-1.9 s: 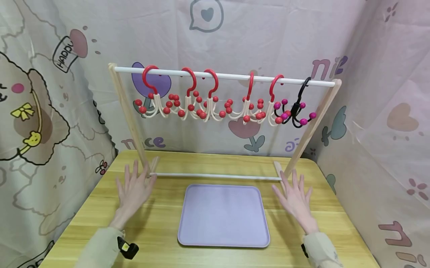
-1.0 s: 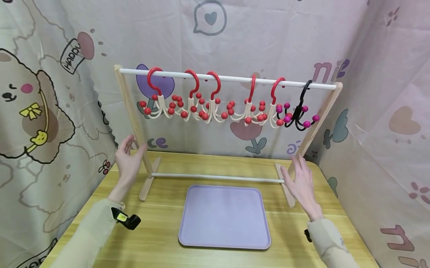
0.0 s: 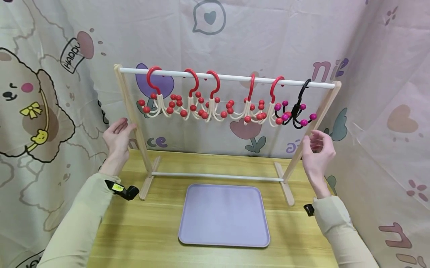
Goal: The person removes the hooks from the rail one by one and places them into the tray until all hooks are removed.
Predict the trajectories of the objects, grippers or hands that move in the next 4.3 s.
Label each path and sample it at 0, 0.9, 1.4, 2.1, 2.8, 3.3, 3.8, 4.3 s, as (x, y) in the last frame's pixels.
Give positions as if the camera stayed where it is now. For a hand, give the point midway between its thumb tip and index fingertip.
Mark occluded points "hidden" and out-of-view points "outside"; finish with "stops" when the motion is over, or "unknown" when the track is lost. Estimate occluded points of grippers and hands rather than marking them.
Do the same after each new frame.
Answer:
left hand: (123, 120) (124, 113) stops
right hand: (308, 134) (309, 107) (307, 100) (299, 95) (297, 95) (301, 96) (303, 96) (305, 95)

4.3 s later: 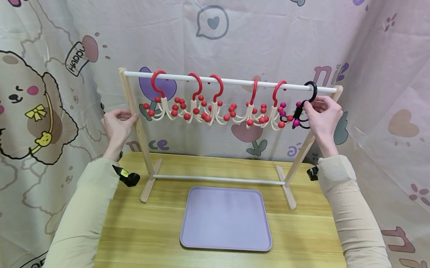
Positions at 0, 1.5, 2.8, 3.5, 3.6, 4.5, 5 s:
black hook with magenta beads: (298, 112) (309, 105) (315, 117) (304, 140) (301, 144) (251, 177) (225, 184)
right hand: (307, 99) (322, 101) (331, 112) (319, 134) (314, 138) (254, 173) (228, 181)

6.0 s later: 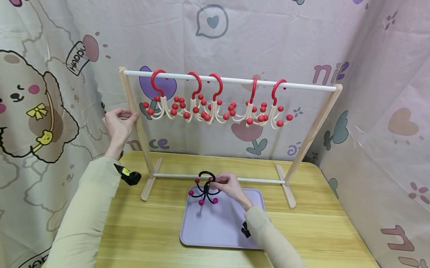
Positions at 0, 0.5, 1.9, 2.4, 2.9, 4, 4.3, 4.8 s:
right hand: (205, 185) (202, 187) (202, 190) (202, 189) (204, 188) (220, 175) (227, 170) (242, 159)

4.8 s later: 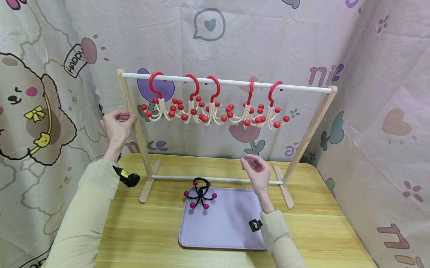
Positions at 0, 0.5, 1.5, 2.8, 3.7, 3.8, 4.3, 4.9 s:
red and cream hook: (270, 112) (270, 112) (270, 112) (270, 113) (272, 111) (272, 111) (276, 109) (284, 108)
right hand: (240, 159) (253, 146) (273, 112) (267, 95) (270, 95) (271, 95) (277, 93) (288, 93)

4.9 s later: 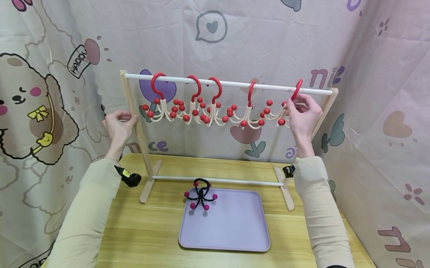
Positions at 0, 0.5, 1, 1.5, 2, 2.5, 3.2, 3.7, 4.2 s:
red and cream hook: (285, 109) (291, 110) (292, 118) (283, 137) (264, 160) (249, 177) (233, 189) (228, 194) (225, 195)
right hand: (289, 95) (296, 96) (298, 106) (289, 129) (268, 154) (251, 171) (235, 183) (229, 188) (226, 191)

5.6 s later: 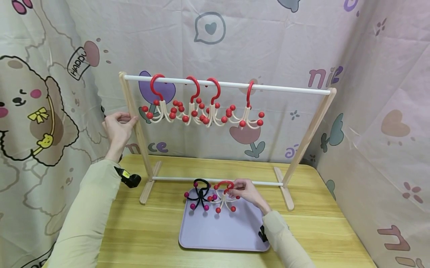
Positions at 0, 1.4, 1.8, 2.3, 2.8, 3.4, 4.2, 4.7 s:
right hand: (225, 192) (226, 188) (229, 181) (235, 164) (242, 140) (249, 109) (244, 99) (247, 99)

